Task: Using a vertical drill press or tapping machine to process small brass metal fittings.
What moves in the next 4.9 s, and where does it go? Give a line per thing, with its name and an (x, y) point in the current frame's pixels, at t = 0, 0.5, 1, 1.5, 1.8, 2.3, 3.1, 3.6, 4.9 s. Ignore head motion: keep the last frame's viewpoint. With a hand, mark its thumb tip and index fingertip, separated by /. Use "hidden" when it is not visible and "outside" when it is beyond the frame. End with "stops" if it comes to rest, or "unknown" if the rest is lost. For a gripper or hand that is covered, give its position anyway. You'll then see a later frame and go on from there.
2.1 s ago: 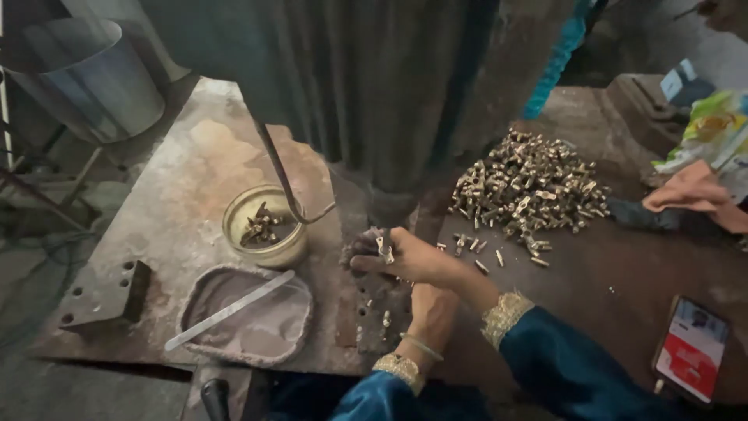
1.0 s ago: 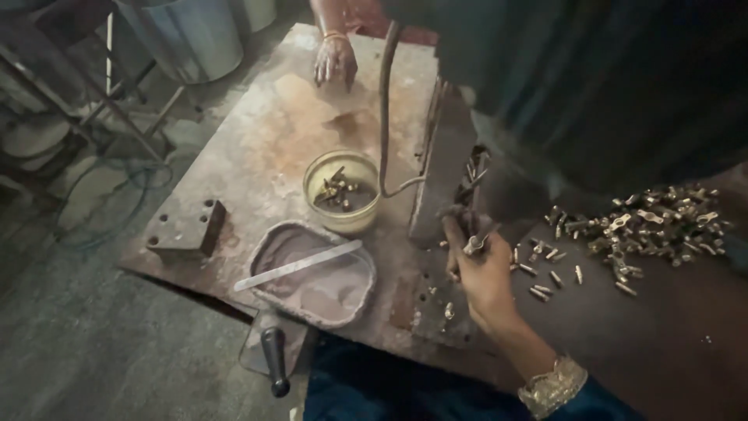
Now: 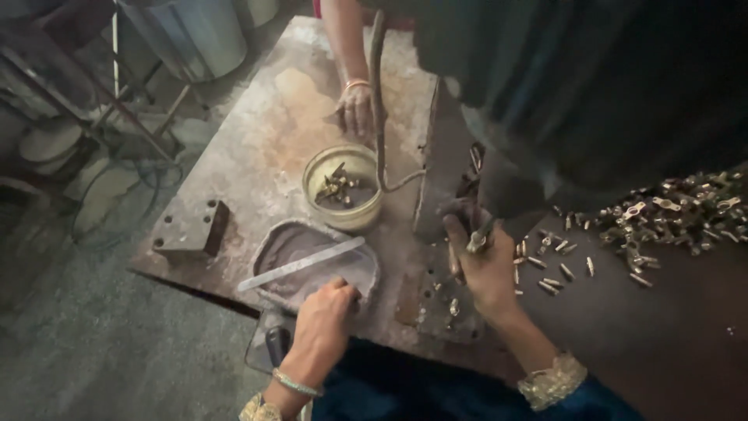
brass valve fitting: (478, 239) (473, 233) (469, 230) (470, 228) (470, 234) (472, 238) (464, 264) (452, 280) hidden
brass valve fitting: (453, 310) (453, 310) (453, 310) (453, 310) (453, 310) (453, 310) hidden hidden (456, 235)
small brass pin: (354, 299) (441, 329) (443, 321) hidden hidden hidden hidden hidden hidden
left hand: (348, 304)/(353, 298) (435, 347)/(427, 337) (442, 334)/(436, 326) (442, 292)/(447, 265) (429, 307)/(426, 287) (422, 326)/(413, 298) (462, 294)/(457, 271) (444, 285)/(438, 263) (537, 265)/(537, 245)
right hand: (446, 224)/(444, 215) (443, 220)/(445, 224) (437, 218)/(439, 222) (442, 217)/(447, 226) (443, 219)/(441, 223) (441, 222)/(438, 220) (462, 294)/(460, 266) (461, 306)/(461, 281) (424, 229)/(432, 243)

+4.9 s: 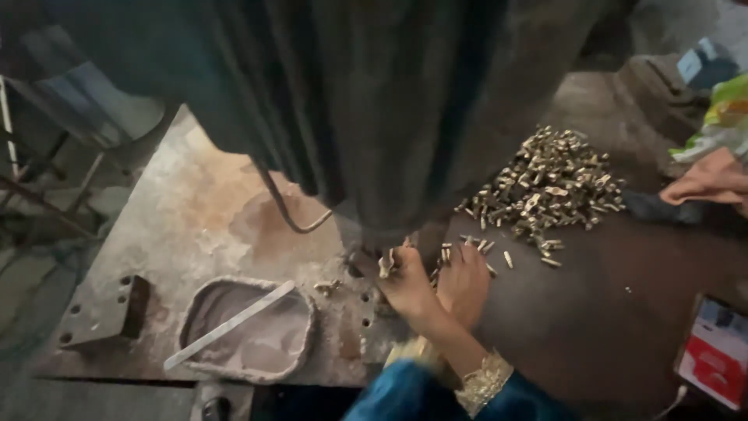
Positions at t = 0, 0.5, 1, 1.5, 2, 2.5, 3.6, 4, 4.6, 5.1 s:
brass valve fitting: hidden hidden hidden (388, 311) (393, 335) stops
small brass pin: hidden hidden hidden (448, 342) (370, 341) (280, 341) (396, 347) hidden hidden hidden
left hand: (477, 271)/(474, 253) (469, 334)/(467, 326) (419, 356)/(422, 326) (397, 343)/(399, 321) (456, 354)/(451, 339) (284, 349)/(289, 341) (400, 362)/(392, 354) (379, 332)/(379, 294) (371, 355)/(358, 329) (351, 333)/(336, 305)
right hand: (358, 263)/(369, 275) (357, 260)/(363, 262) (355, 277)/(351, 271) (359, 277)/(362, 274) (356, 270)/(367, 273) (371, 245)/(371, 247) (367, 253)/(365, 251) (365, 251)/(366, 251) (370, 251)/(370, 254) (369, 257)/(368, 261)

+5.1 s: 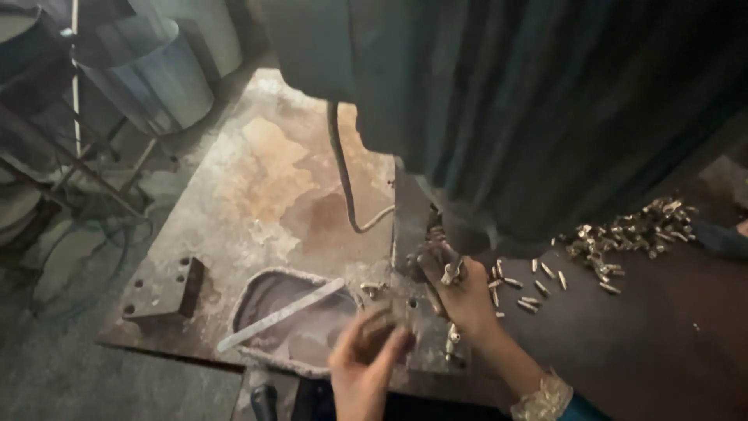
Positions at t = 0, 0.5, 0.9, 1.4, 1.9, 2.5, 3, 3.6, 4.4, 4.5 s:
brass valve fitting: (452, 272) (456, 279) (458, 308) (463, 323) hidden hidden hidden hidden hidden hidden
brass valve fitting: (452, 340) (452, 340) (452, 340) hidden hidden (443, 274) (440, 267) (436, 266) (441, 265) (442, 265)
left hand: (400, 337)/(385, 307) (422, 311)/(417, 281) (430, 339)/(436, 306) (459, 346)/(458, 318) (363, 295)/(371, 269) (444, 296)/(436, 266) (373, 286)/(375, 272) (349, 282)/(348, 260) (305, 150)/(300, 139) (324, 176)/(327, 152)
right hand: (421, 262)/(418, 265) (430, 283)/(429, 276) (462, 291)/(455, 292) (443, 357)/(447, 299) (469, 344)/(451, 325) (452, 295)/(450, 275) (447, 284)/(439, 264) (442, 287)/(436, 276) (444, 283)/(437, 271) (445, 283)/(442, 266)

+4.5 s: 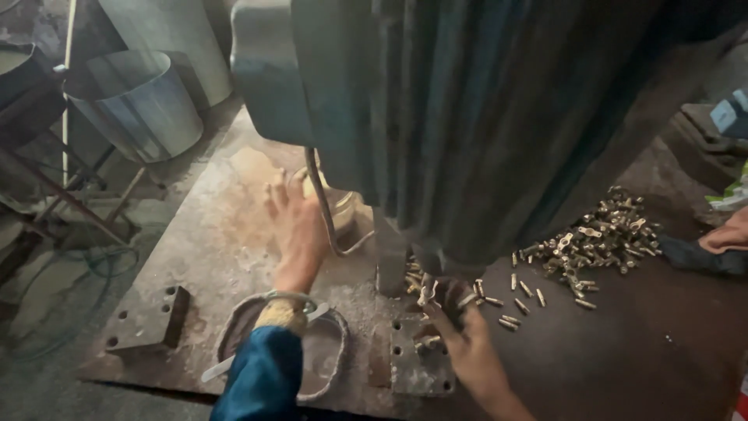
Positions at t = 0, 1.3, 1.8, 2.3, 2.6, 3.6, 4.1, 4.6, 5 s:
yellow plastic tub: (332, 206) (322, 270) stops
brass valve fitting: (427, 291) (463, 285) (454, 287) (446, 289) (471, 294) (455, 302) (440, 312) (445, 306) (438, 305)
brass valve fitting: hidden hidden hidden hidden hidden outside (468, 371) (444, 367) (427, 364)
handful of brass fittings: hidden (594, 243) (608, 230) (557, 278) (522, 305) (521, 330) stops
left hand: (312, 204)/(315, 180) (598, 311)/(610, 279) (643, 281)/(635, 237) (604, 307)/(596, 274) (571, 354)/(567, 313) outside/(469, 416) (443, 411)/(458, 384) (458, 403)/(465, 392) outside/(466, 413)
right hand: (431, 309)/(428, 291) (450, 311)/(461, 290) unknown

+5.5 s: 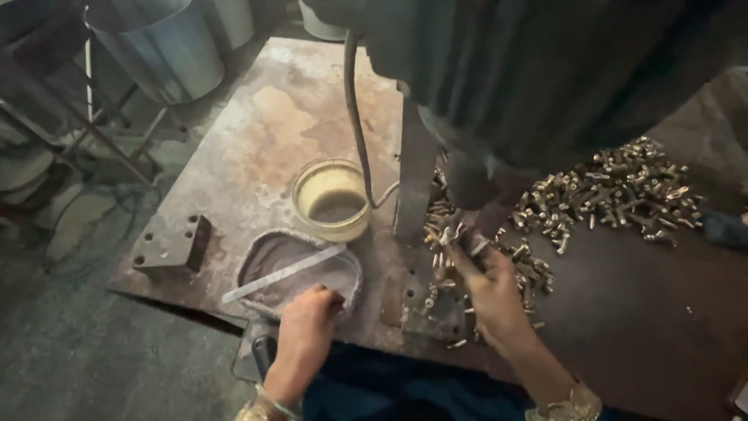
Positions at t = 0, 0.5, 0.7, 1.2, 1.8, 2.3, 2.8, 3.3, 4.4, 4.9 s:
brass valve fitting: (449, 234) (447, 238) (448, 239) (448, 237) (448, 236) (445, 237) (448, 237) (444, 281) hidden hidden
brass valve fitting: (430, 297) (430, 297) (430, 297) (430, 297) hidden hidden hidden hidden (450, 234) (447, 238)
small brass pin: (340, 306) (415, 322) (416, 325) (423, 314) hidden hidden hidden hidden hidden hidden
left hand: (331, 306)/(336, 301) (408, 338)/(405, 327) (412, 343)/(408, 331) (424, 331)/(422, 320) (418, 331)/(422, 293) (431, 310)/(450, 285) (405, 330)/(394, 303) (420, 311)/(436, 283) (445, 247)/(442, 225) (486, 300)/(488, 299)
right hand: (451, 252)/(442, 243) (452, 256)/(445, 244) (452, 254)/(444, 242) (452, 252)/(444, 245) (452, 250)/(444, 240) (452, 255)/(442, 242) (450, 253)/(439, 247) (450, 308)/(448, 278) (453, 257)/(451, 239) (437, 261)/(435, 249)

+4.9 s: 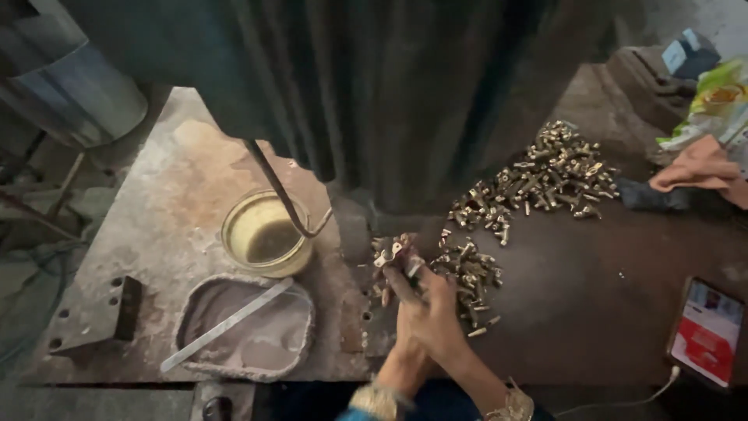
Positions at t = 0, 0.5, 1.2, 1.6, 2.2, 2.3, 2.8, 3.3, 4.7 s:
brass valve fitting: (395, 253) (385, 251) (392, 257) (403, 250) (395, 244) (399, 249) (398, 249) (397, 250) (418, 274)
brass valve fitting: hidden (381, 287) (398, 307) (398, 307) (398, 307) (398, 307) (398, 307) hidden hidden
small brass pin: hidden hidden hidden hidden (370, 330) (391, 333) hidden hidden hidden
left hand: (447, 303)/(449, 301) (382, 325)/(384, 301) (400, 396)/(409, 380) (284, 353)/(291, 341) (371, 350)/(364, 338) (388, 353)/(380, 338) (380, 302)/(371, 277) (371, 332)/(374, 315) (365, 299)/(373, 273)
right hand: (389, 278)/(386, 266) (393, 263)/(379, 253) (394, 271)/(385, 263) (406, 266)/(396, 251) (397, 263)/(388, 255) (403, 261)/(389, 256) (400, 266)/(387, 249) (401, 266)/(390, 255) (425, 288)/(417, 272)

